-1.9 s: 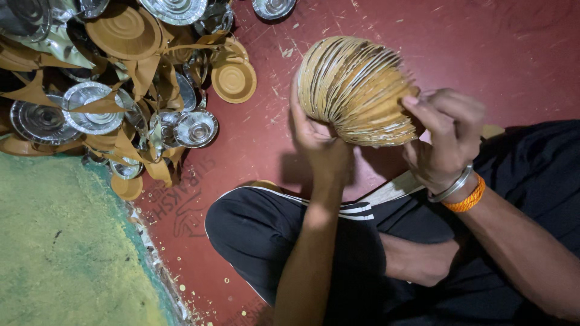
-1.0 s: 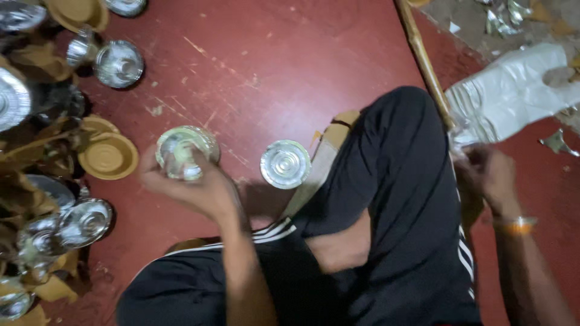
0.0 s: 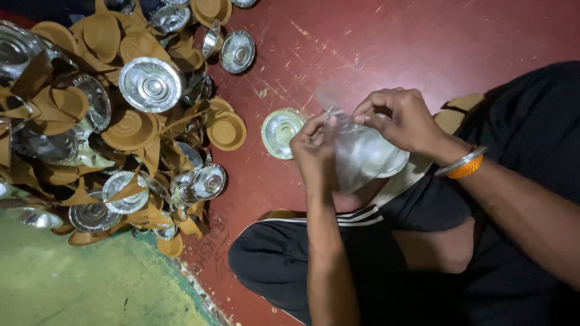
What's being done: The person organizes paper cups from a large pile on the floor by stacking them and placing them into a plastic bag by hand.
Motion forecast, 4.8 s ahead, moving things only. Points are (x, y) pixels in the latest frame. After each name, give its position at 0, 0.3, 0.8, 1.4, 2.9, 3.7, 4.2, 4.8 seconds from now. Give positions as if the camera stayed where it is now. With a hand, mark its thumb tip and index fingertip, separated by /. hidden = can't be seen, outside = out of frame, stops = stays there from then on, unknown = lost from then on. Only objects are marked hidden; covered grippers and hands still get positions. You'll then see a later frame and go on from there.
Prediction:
small stack of foil-lined paper cups: (384, 154) (384, 154) (384, 154) (363, 145) (375, 164) (359, 143) (378, 150) (370, 160)
clear plastic bag: (361, 145) (355, 143) (387, 120) (365, 132) (374, 155) (356, 142) (375, 143) (368, 152)
left hand: (339, 120)/(339, 113) (332, 119)/(333, 136) (334, 124)/(343, 129) (325, 134)/(334, 124) (359, 144)/(355, 141) (328, 127)/(325, 131) (363, 127)/(367, 131) (353, 124)/(359, 134)
right hand: (357, 123)/(355, 111) (359, 124)/(354, 126) (413, 89)/(408, 81) (380, 106)/(361, 85) (376, 113)/(369, 113) (380, 140)/(374, 143) (370, 123)/(366, 115) (364, 155)/(363, 116)

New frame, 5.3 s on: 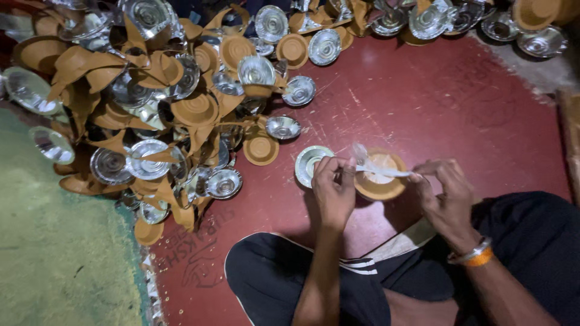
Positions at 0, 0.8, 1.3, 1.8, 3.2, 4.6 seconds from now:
main stack of foil-lined paper cups: (314, 166) (314, 166) (352, 168) (378, 168) (364, 173) (364, 172)
left hand: (351, 164)/(349, 170) (309, 156)/(303, 150) (352, 161)/(338, 156) (389, 187)/(356, 151) (361, 177)/(330, 150) (365, 175)/(334, 147)
right hand: (415, 173)/(418, 169) outside (386, 172)/(394, 149) (423, 180)/(421, 160) (392, 184)/(395, 174) (390, 184)/(400, 171)

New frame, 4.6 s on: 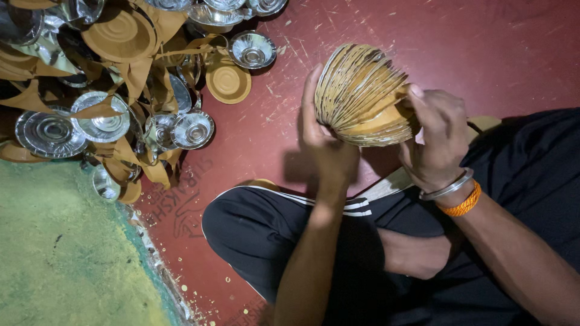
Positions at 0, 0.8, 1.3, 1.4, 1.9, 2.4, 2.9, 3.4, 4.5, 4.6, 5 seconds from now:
main stack of foil-lined paper cups: (362, 96) (360, 99) (300, 91) (294, 102) stops
small stack of foil-lined paper cups: hidden (379, 136) (384, 147) stops
clear plastic bag: hidden hidden hidden hidden hidden hidden outside (395, 135) (351, 110) (349, 98) (371, 132)
clear plastic bag: hidden hidden hidden hidden hidden hidden hidden hidden (558, 42) (503, 164) (422, 277)
left hand: (362, 106)/(317, 71) (375, 123)/(348, 82) (305, 87)/(261, 81) (330, 86)/(299, 72) (416, 128)/(413, 117) (417, 122)/(415, 112) (440, 137)/(448, 127) (374, 109)/(382, 91) (311, 98)/(326, 106) (329, 98)/(329, 102) (359, 106)/(362, 97)
right hand: (397, 113)/(411, 95) (399, 124)/(397, 104) outside outside outside outside (523, 154)/(527, 139) (406, 125)/(401, 106) (475, 166)/(471, 154) (451, 234)/(443, 220) (401, 148)/(407, 110)

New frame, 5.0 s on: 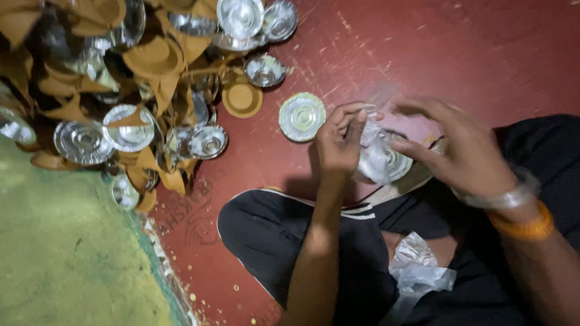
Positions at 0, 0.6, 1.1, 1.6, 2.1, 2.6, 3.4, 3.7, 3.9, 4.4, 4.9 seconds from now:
small stack of foil-lined paper cups: (388, 158) (388, 158) (388, 158) (367, 132) (380, 125) (383, 124) hidden hidden hidden hidden (391, 91)
clear plastic bag: (375, 136) (392, 141) (416, 123) (385, 126) (391, 121) (391, 122) (360, 150) (347, 136) (340, 139) (355, 121) (377, 97)
left hand: (364, 111)/(367, 105) (376, 111)/(372, 123) (375, 119)/(378, 116) (342, 112)/(352, 106) (373, 126)/(362, 119) (379, 117)/(371, 115) (404, 138)/(396, 130) (402, 118)/(393, 131) (388, 105)/(387, 120) (373, 99)/(375, 106) (366, 93)/(356, 101)
right hand: (402, 148)/(407, 114) (394, 124)/(389, 121) (438, 90)/(431, 101) (411, 119)/(405, 82) (422, 127)/(419, 120) (389, 143)/(414, 105) (416, 134)/(417, 128) (383, 143)/(373, 123) (354, 112)/(351, 92) unknown

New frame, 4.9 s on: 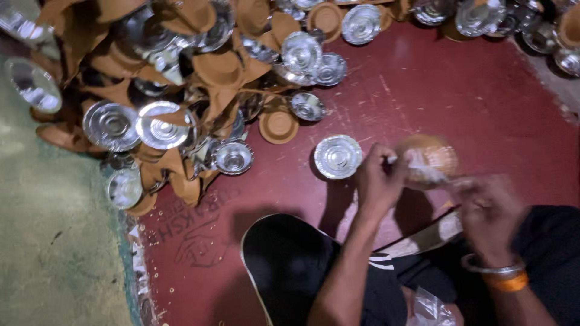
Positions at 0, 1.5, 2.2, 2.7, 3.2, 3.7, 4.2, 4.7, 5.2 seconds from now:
main stack of foil-lined paper cups: (338, 157) (338, 157) (338, 157) (429, 178) (421, 169) (419, 169) (423, 166) (423, 167) (428, 169)
left hand: (414, 158)/(401, 163) (386, 162)/(385, 160) (356, 150)/(342, 155) (465, 197)/(446, 153) (430, 185)/(416, 146) (426, 182)/(414, 140) (436, 172)/(414, 140) (438, 175)/(415, 141) (442, 177)/(418, 142)
right hand: (469, 187)/(466, 191) outside (499, 173)/(514, 152) (494, 168)/(503, 159) (487, 174)/(494, 172) (469, 184)/(477, 174) (469, 184)/(483, 178) (466, 184)/(482, 174) (467, 183)/(480, 171)

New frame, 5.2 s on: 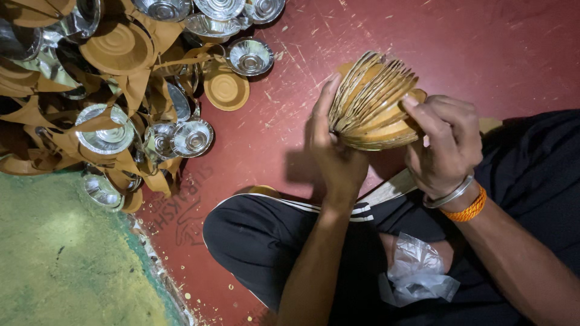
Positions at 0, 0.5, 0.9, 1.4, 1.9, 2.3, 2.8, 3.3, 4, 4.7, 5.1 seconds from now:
main stack of foil-lined paper cups: (375, 102) (377, 105) (377, 103) (316, 113) (313, 109) stops
clear plastic bag: (418, 272) (418, 272) (418, 272) (418, 272) (438, 148) (407, 127) (405, 113) (392, 152) (382, 148) (382, 165) (382, 152)
left hand: (369, 118)/(330, 83) (366, 120)/(337, 85) (374, 129)/(348, 80) (322, 117)/(279, 101) (360, 111)/(361, 101) (433, 169)/(409, 88) (429, 141)/(411, 87) (405, 156)/(398, 128) (370, 109)/(371, 114) (361, 106)/(369, 110) (370, 108)/(367, 128)
right hand: (408, 115)/(407, 101) (400, 117)/(416, 108) (396, 118)/(403, 107) (410, 277)/(405, 243) (439, 99)/(433, 100) (428, 91)/(424, 103) (422, 110)/(419, 107) (398, 142)/(395, 128) (399, 124)/(390, 124) (392, 134)/(382, 130) (391, 132)/(380, 131)

